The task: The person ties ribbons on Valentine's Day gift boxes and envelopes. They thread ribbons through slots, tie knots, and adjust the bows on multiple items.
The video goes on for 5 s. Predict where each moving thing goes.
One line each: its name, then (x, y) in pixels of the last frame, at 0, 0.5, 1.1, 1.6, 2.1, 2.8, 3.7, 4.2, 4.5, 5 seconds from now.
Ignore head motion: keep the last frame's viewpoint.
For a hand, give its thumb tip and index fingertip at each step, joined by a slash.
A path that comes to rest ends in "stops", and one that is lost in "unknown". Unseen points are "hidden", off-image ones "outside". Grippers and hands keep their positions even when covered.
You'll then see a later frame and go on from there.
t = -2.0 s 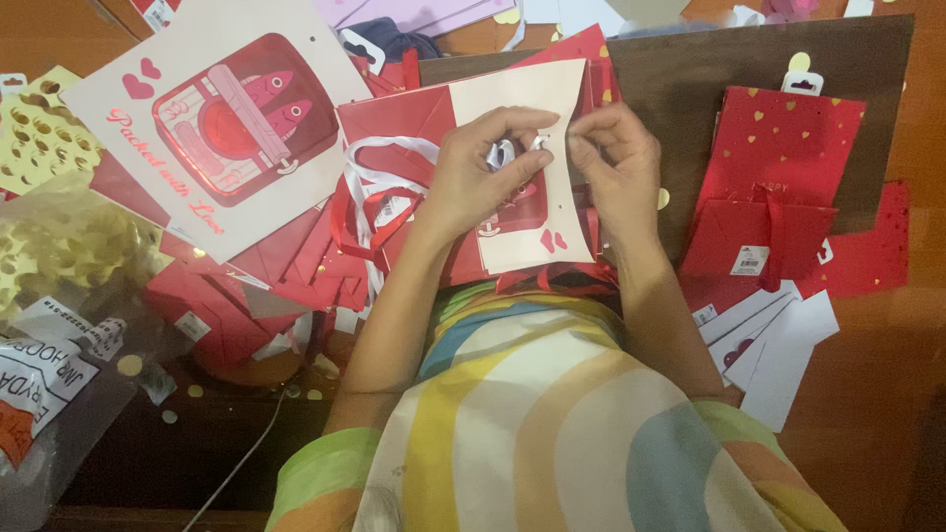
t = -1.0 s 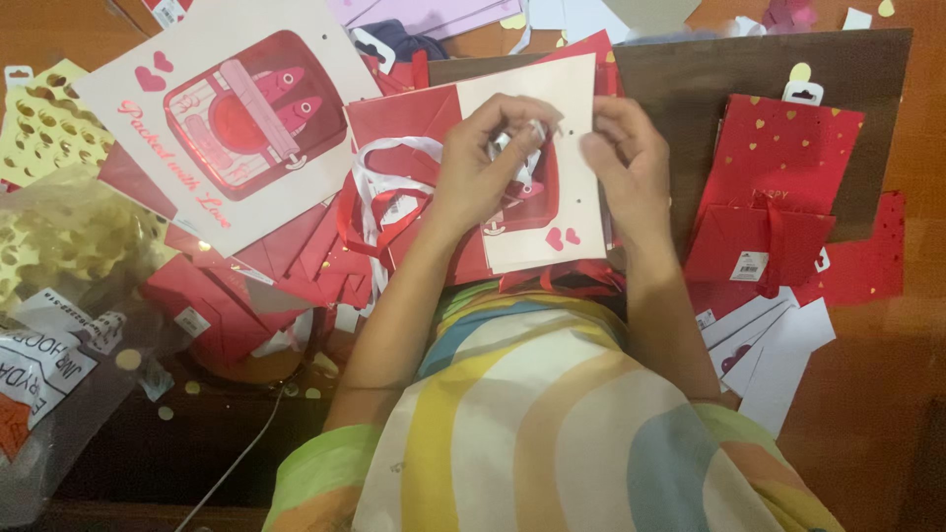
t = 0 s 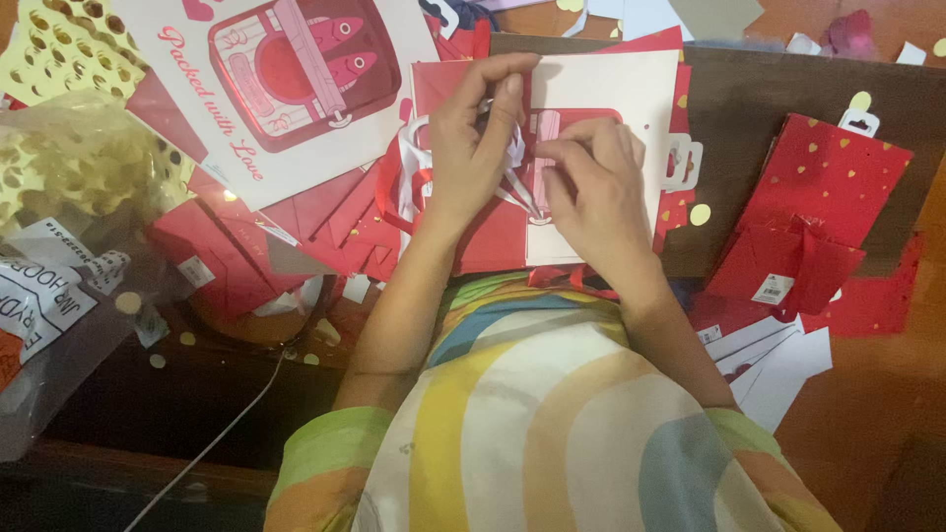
cream Packed with Love gift bag: (544, 163) (542, 162) (549, 157) (559, 175) (573, 184) (577, 188) (601, 141) (542, 117) (545, 122) (552, 122)
white ribbon handle: (513, 160) (512, 162) (553, 165) (561, 186) (570, 193) (572, 201) hidden hidden hidden hidden
white ribbon handle: hidden hidden hidden hidden hidden hidden (776, 153) (651, 140) (646, 151) (627, 149)
white plastic hang tab: (680, 163) (681, 160) (689, 162) (688, 184) (694, 203) (698, 208) hidden hidden hidden hidden
left hand: (514, 82)/(530, 64) (512, 82)/(526, 63) (567, 91)/(563, 42) (584, 115)/(592, 74) (594, 125)/(607, 87) (599, 127)/(612, 89) (591, 243)/(614, 218) (656, 180)/(632, 164) (648, 175)/(635, 169) (623, 157)/(613, 149)
right hand: (549, 176)/(543, 154) (535, 174)/(541, 165) (546, 180)/(556, 169) (702, 99)/(710, 92) (661, 43)/(657, 29) unknown

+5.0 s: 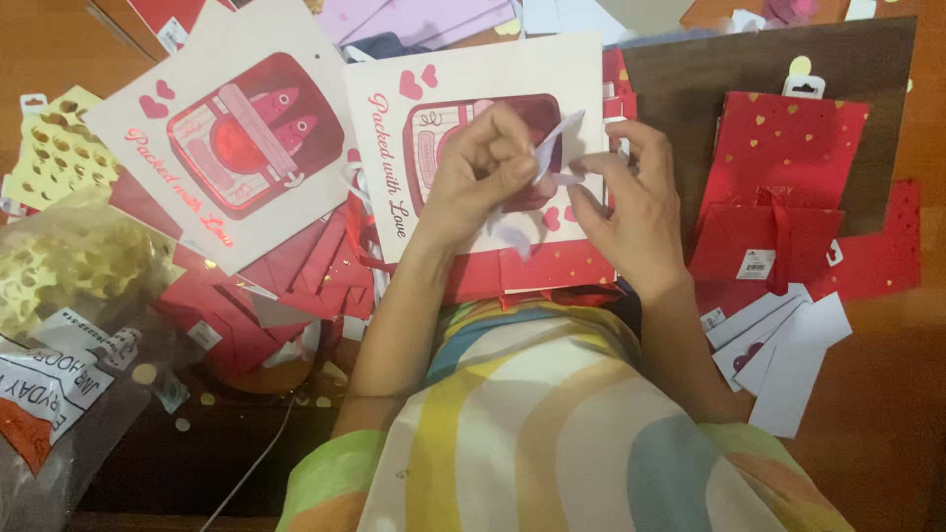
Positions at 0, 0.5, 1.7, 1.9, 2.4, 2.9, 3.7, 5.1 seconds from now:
cream Packed with Love gift bag: (476, 145) (474, 148) (463, 146) (463, 147) (463, 144) (463, 145) (465, 147) (455, 146)
white ribbon handle: (541, 160) (516, 110) (494, 114) (491, 115) (488, 110) (488, 110) (491, 110) (495, 161)
white plastic hang tab: hidden (620, 139) hidden hidden (572, 134) hidden hidden (575, 145)
left hand: (536, 168)/(531, 161) (567, 184)/(570, 154) (543, 191)/(535, 177) (539, 192)/(533, 178) (538, 188)/(538, 178) (537, 192)/(540, 180) (539, 192)/(543, 177) (500, 124)/(489, 124)
right hand: (574, 191)/(580, 167) (600, 181)/(611, 135) (560, 187)/(568, 179) (555, 185)/(563, 175) (573, 184)/(580, 177) (569, 183)/(573, 175) (572, 179)/(576, 171) (569, 190)/(571, 177)

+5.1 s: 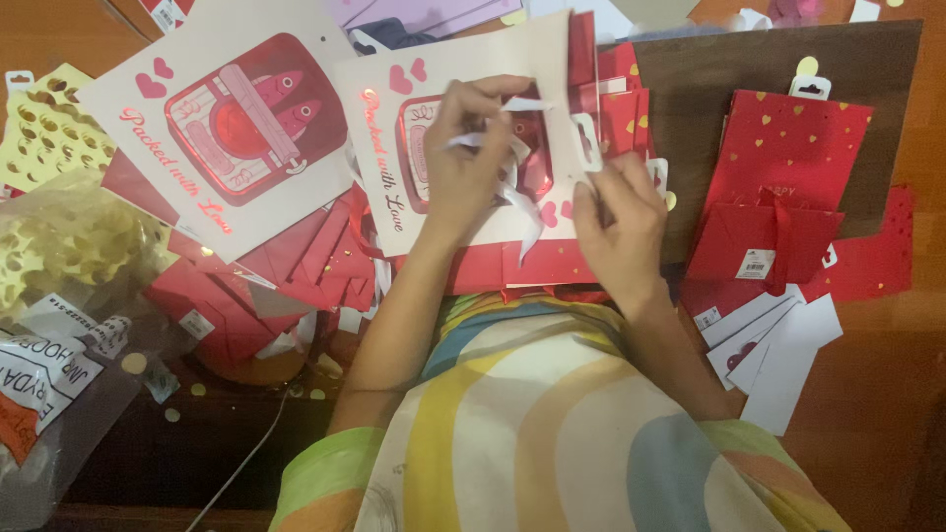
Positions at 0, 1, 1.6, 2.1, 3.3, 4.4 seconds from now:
white ribbon handle: (506, 155) (506, 166) (506, 166) (508, 171) (506, 176) (493, 168)
white plastic hang tab: (587, 142) hidden hidden hidden (523, 165) hidden
left hand: (511, 118)/(500, 117) (535, 143)/(528, 109) (525, 126)/(519, 100) (520, 125)/(516, 121) (514, 126)/(502, 130) (509, 113)/(518, 101)
right hand: (579, 188)/(582, 174) (548, 130)/(549, 111) (541, 132)/(537, 96) (552, 134)/(557, 124) (546, 129)/(554, 122) (574, 127)/(577, 84)

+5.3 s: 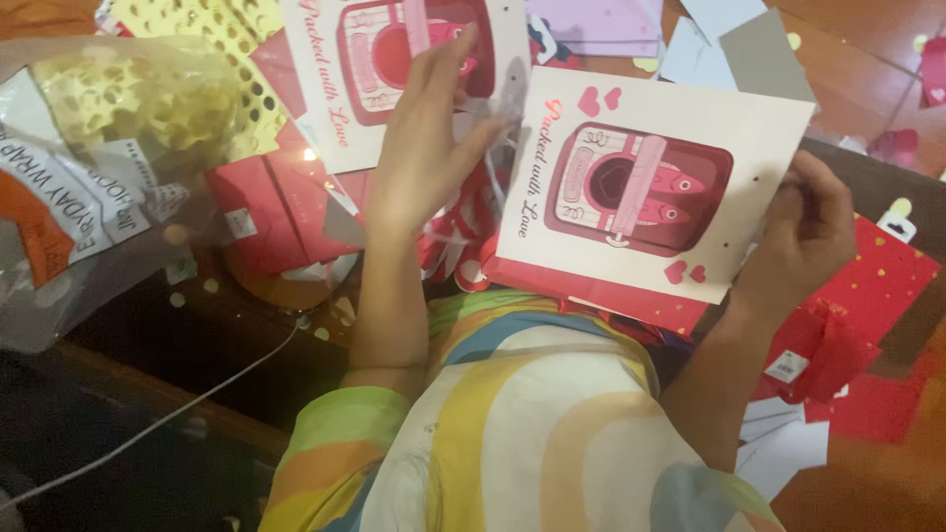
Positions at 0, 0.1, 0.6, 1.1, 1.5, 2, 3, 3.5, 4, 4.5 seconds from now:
cream Packed with Love gift bag: (647, 186) (640, 182) (735, 205) (639, 118) (642, 153) (733, 91) (786, 230) (769, 240) (758, 253) (732, 272)
white ribbon handle: (495, 140) (492, 124) (464, 128) stops
white plastic hang tab: hidden hidden hidden (675, 233) (733, 197) (818, 145) hidden hidden hidden hidden
left hand: (498, 119)/(466, 26) (495, 109)/(477, 37) (585, 121)/(602, 67) (606, 131)/(593, 60) (617, 118)/(595, 113) (643, 50)/(634, 52) (704, 203)/(707, 197) (684, 261)/(712, 166) (673, 235)/(678, 61) (659, 252)/(667, 86)
right hand: (786, 185)/(797, 159) (784, 180)/(796, 152) (841, 234)/(917, 199) (732, 246)/(718, 235) (667, 266)/(651, 262) (843, 215)/(842, 186) (772, 198)/(783, 135) (777, 196)/(780, 140) (764, 218)/(762, 172) (747, 247)/(743, 210)

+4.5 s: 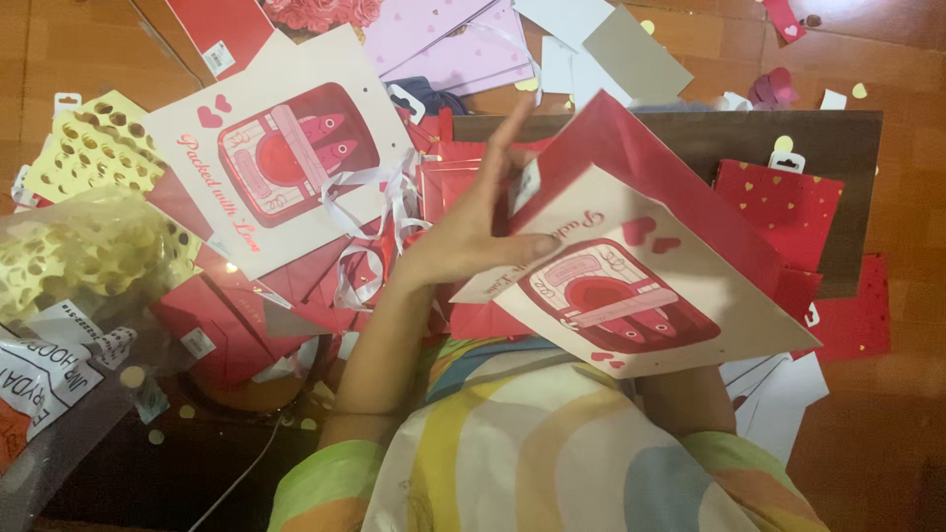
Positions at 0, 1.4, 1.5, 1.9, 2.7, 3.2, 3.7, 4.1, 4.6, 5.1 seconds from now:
cream Packed with Love gift bag: (628, 251) (554, 207) (550, 209) (521, 197) (281, 151) (293, 138) stops
white cardboard insert: hidden (570, 175) (568, 184) (565, 184) (562, 125) (590, 57) (536, 49) stops
red HAPPY gift bag with gold hearts: (488, 310) (488, 310) (488, 310) (488, 310) (488, 310) (488, 310) (574, 230) (577, 247) (542, 203) (524, 188)
left hand: (556, 251)/(521, 105) (569, 213)/(529, 129) (576, 215)/(542, 135) (514, 188)/(463, 117) (392, 158)/(353, 103) (527, 171)/(511, 131) (553, 197)/(554, 153) (541, 201)/(541, 174) (559, 101)/(547, 96) (507, 188)/(526, 153)
right hand: (646, 222)/(633, 190) (583, 176)/(593, 183) (576, 174)/(587, 183) (580, 179)/(582, 182) (606, 134)/(610, 123) (643, 28)/(639, 20) (666, 152)/(656, 148) (614, 237)/(605, 226) (579, 253)/(571, 246) (578, 225)/(574, 218)

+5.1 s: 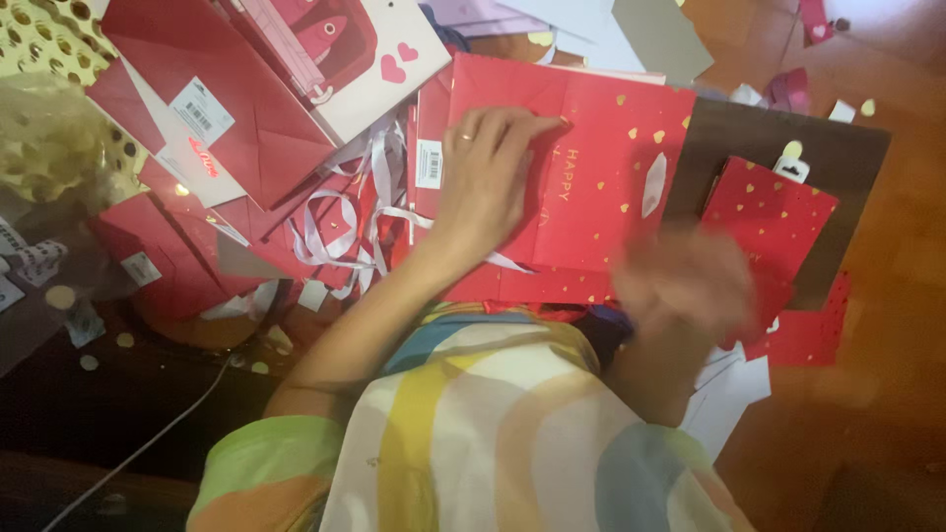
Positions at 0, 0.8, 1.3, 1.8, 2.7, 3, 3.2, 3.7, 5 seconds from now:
red HAPPY gift bag with gold hearts: (569, 166) (578, 155) (578, 155) (569, 158) (566, 163) (565, 157) (573, 146) (558, 159) (550, 209)
left hand: (524, 157)/(555, 121) (537, 151)/(573, 123) (552, 158)/(575, 103) (576, 170)/(586, 108) (572, 170)/(583, 111) (570, 167)/(582, 106) (573, 160)/(584, 98) (627, 207)/(638, 161) (590, 160)/(567, 105)
right hand: (595, 211)/(591, 203) (568, 169)/(581, 164) (626, 155)/(634, 160) (724, 155)/(736, 152) (825, 118)/(835, 129) (854, 107)/(885, 108) (731, 143)/(737, 130) (688, 187)/(693, 156) (560, 145)/(558, 121)

